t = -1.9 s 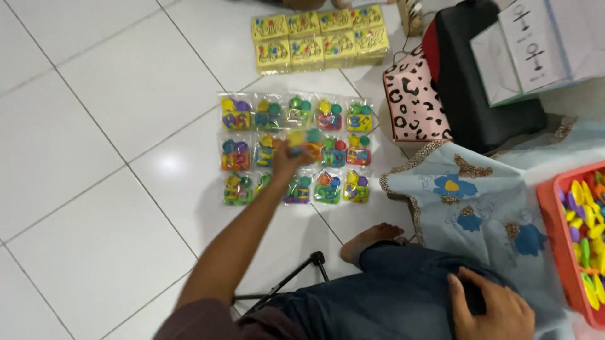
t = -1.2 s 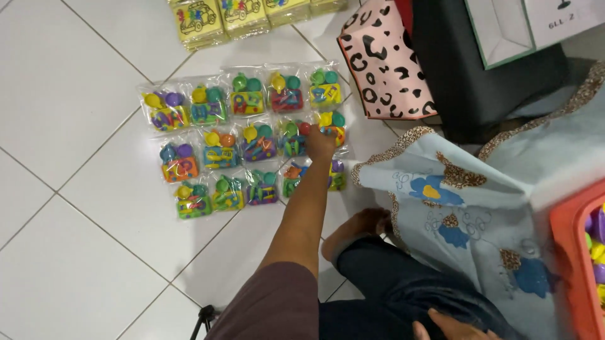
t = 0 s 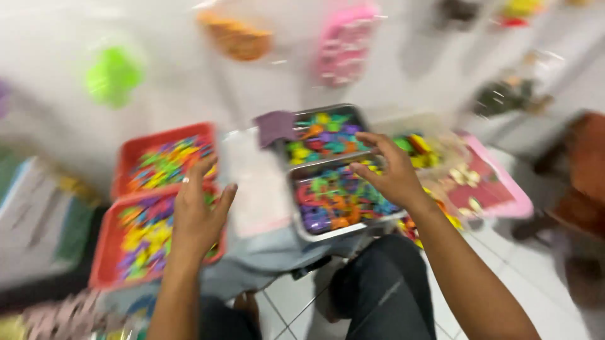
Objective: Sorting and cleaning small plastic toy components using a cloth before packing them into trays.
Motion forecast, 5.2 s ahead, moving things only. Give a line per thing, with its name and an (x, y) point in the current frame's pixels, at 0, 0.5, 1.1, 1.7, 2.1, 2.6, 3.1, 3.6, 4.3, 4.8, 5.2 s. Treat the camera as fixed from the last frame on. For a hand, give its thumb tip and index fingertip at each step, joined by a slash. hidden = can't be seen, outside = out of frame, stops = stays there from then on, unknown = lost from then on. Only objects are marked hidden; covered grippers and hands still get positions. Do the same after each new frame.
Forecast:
yellow toy stove with blue burners: hidden (441, 137) (427, 162) (211, 212) (169, 226) (193, 219) (220, 215) hidden hidden (237, 239) (216, 214)
purple and grey cloth: (275, 127) (275, 127) (275, 127) (275, 127) (259, 142) (206, 208) (238, 213) (235, 195) (231, 211) (241, 201) (231, 215)
left hand: (233, 188)/(215, 157) (232, 225)/(228, 202) (228, 241)/(218, 213) (185, 208)/(191, 176) (143, 205)/(157, 195) (160, 208)/(200, 183) (190, 210)/(226, 189) (210, 207)/(260, 222) (223, 211)/(256, 223) (207, 207)/(247, 211) (176, 212)/(238, 186)
right hand: (350, 170)/(357, 135) (452, 151)/(455, 141) (434, 156)/(438, 154) (246, 193)/(240, 187) (268, 167)/(252, 145) (208, 246)/(192, 229) (240, 249)/(229, 237) (241, 234)/(231, 209) (241, 222)/(234, 211) (243, 227)/(241, 211) (226, 249)/(222, 236)

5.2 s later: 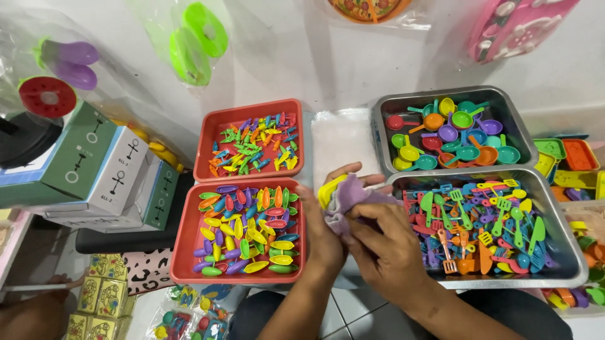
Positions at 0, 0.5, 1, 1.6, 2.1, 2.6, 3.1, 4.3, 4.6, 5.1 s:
yellow toy stove with blue burners: (334, 196) (315, 198) (342, 202) (349, 219) (328, 197) (307, 193) hidden (323, 197) (321, 191) (316, 191)
purple and grey cloth: (354, 201) (340, 216) (358, 192) (364, 189) (344, 195) (319, 220) (341, 195) (325, 219) (323, 214) (315, 231)
left hand: (294, 191)/(357, 165) (264, 185)/(314, 162) (318, 181)/(359, 162) (319, 185)/(360, 185) (300, 182)/(340, 157) (270, 181)/(302, 155) (328, 203)/(360, 189) (301, 188)/(333, 162) (297, 185)/(326, 151) (273, 179)/(313, 149)
right hand: (344, 237)/(341, 223) (346, 242)/(339, 230) (365, 221)/(356, 199) (360, 218)/(354, 196) (354, 229)/(344, 201) (337, 248)/(325, 221) (352, 228)/(344, 197) (343, 240)/(338, 202) (345, 243)/(333, 210) (333, 248)/(326, 220)

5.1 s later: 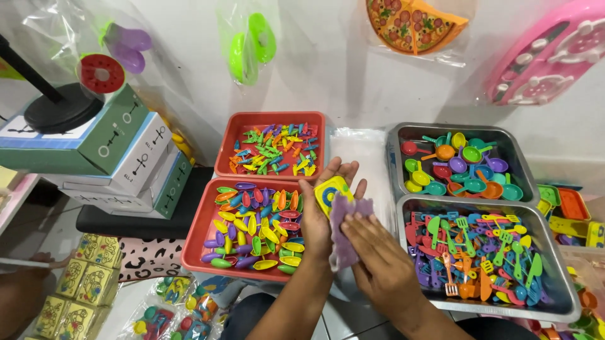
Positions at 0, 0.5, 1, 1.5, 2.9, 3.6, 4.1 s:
yellow toy stove with blue burners: (336, 199) (358, 199) (350, 216) (348, 211) (351, 217) stops
purple and grey cloth: (347, 229) (367, 216) (368, 219) (386, 231) (409, 226) (405, 215) (404, 248)
left hand: (299, 181)/(339, 160) (320, 190)/(368, 173) (325, 190)/(369, 168) (326, 183)/(349, 166) (410, 223)/(402, 207) (384, 198)/(374, 228) (391, 212)/(389, 239)
right hand: (347, 254)/(345, 226) (352, 262)/(344, 218) (355, 259)/(365, 201) (366, 234)/(378, 198) (414, 198)/(450, 186) (418, 217)/(423, 212) (412, 217)/(411, 213)

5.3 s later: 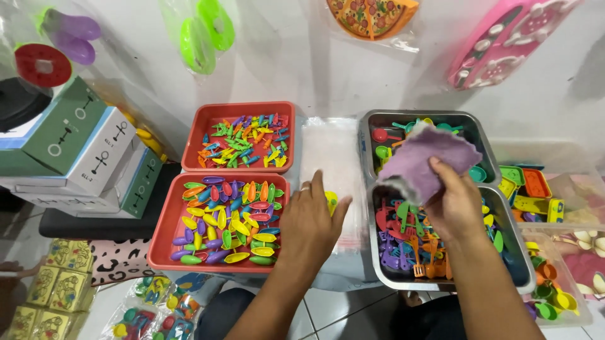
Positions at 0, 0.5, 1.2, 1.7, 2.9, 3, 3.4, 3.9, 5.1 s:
yellow toy stove with blue burners: (329, 205) (336, 202) (339, 176) (342, 183) (337, 191) (339, 190) (336, 192) (335, 183) (332, 185)
purple and grey cloth: (426, 162) (432, 167) (355, 190) (355, 195) (356, 192) (352, 204) (351, 198) (346, 202) (342, 219)
left hand: (349, 195)/(319, 172) (337, 219)/(322, 175) (317, 172)/(345, 162) (328, 167)/(362, 177) (321, 178)/(350, 161) (320, 179)/(345, 162) (317, 179)/(343, 159) (316, 176)/(342, 155) (310, 175)/(334, 151)
right hand: (438, 164)/(439, 156) (436, 166)/(439, 154) (348, 209)/(342, 203) (347, 209)/(343, 204) (360, 205)/(350, 191) (350, 215)/(345, 207) (353, 209)/(346, 202) (354, 223)/(343, 202) (340, 233)/(331, 215)

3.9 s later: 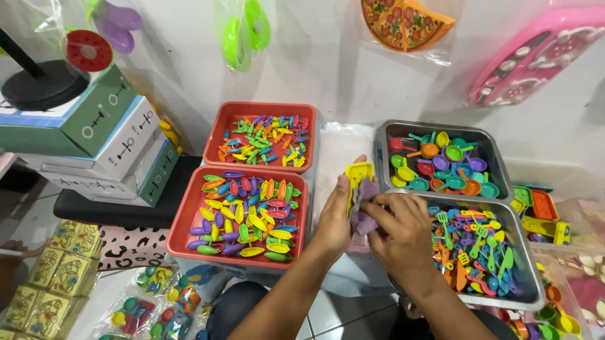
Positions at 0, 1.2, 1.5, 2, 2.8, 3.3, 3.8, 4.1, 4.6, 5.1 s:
yellow toy stove with blue burners: (358, 185) (355, 186) (355, 191) (363, 187) (364, 195) (366, 198) (364, 192) (357, 188) (363, 197) (356, 197)
purple and grey cloth: (366, 205) (361, 221) (391, 196) (371, 203) (376, 203) (402, 197) (380, 204) (363, 212) (376, 205) (416, 193)
left hand: (340, 177)/(365, 159) (334, 176)/(357, 155) (337, 174)/(360, 158) (345, 179)/(371, 166) (361, 187)/(380, 183) (356, 183)/(368, 177) (351, 185)/(371, 174) (336, 177)/(358, 200) (355, 180)/(383, 193) (356, 183)/(353, 165)
right hand: (372, 226)/(363, 204) (358, 235)/(351, 216) (402, 206)/(402, 187) (371, 226)/(361, 205) (372, 213)/(367, 203) (412, 195)/(405, 195) (377, 215)/(372, 204) (360, 223)/(354, 207) (372, 214)/(367, 202) (431, 184)/(431, 177)

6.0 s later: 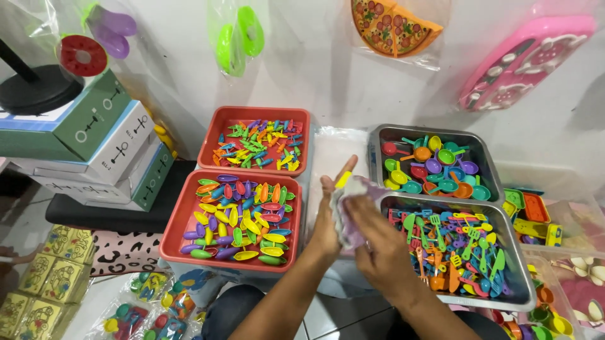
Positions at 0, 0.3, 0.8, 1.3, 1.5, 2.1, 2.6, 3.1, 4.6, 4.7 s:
yellow toy stove with blue burners: (343, 185) (344, 187) (349, 210) (320, 190) (320, 188) (340, 198) (352, 171) (331, 176) stops
purple and grey cloth: (355, 210) (356, 204) (360, 199) (336, 224) (332, 226) (379, 201) (448, 181) (422, 197) (375, 229) (378, 231)
left hand: (324, 180)/(353, 156) (329, 184)/(355, 165) (332, 181)/(367, 191) (275, 169)/(312, 147) (273, 177)/(320, 155) (337, 174)/(336, 163) (359, 170)/(349, 151) (418, 199)/(410, 180) (369, 209)/(381, 203) (368, 209)/(385, 206)
right hand: (365, 243)/(348, 202) (358, 228)/(351, 193) (355, 216)/(352, 179) (351, 248)/(331, 211) (333, 248)/(323, 211) (383, 194)/(385, 202) (460, 168)/(461, 173) (432, 189)/(430, 186) (388, 206)/(386, 200) (386, 203)/(389, 197)

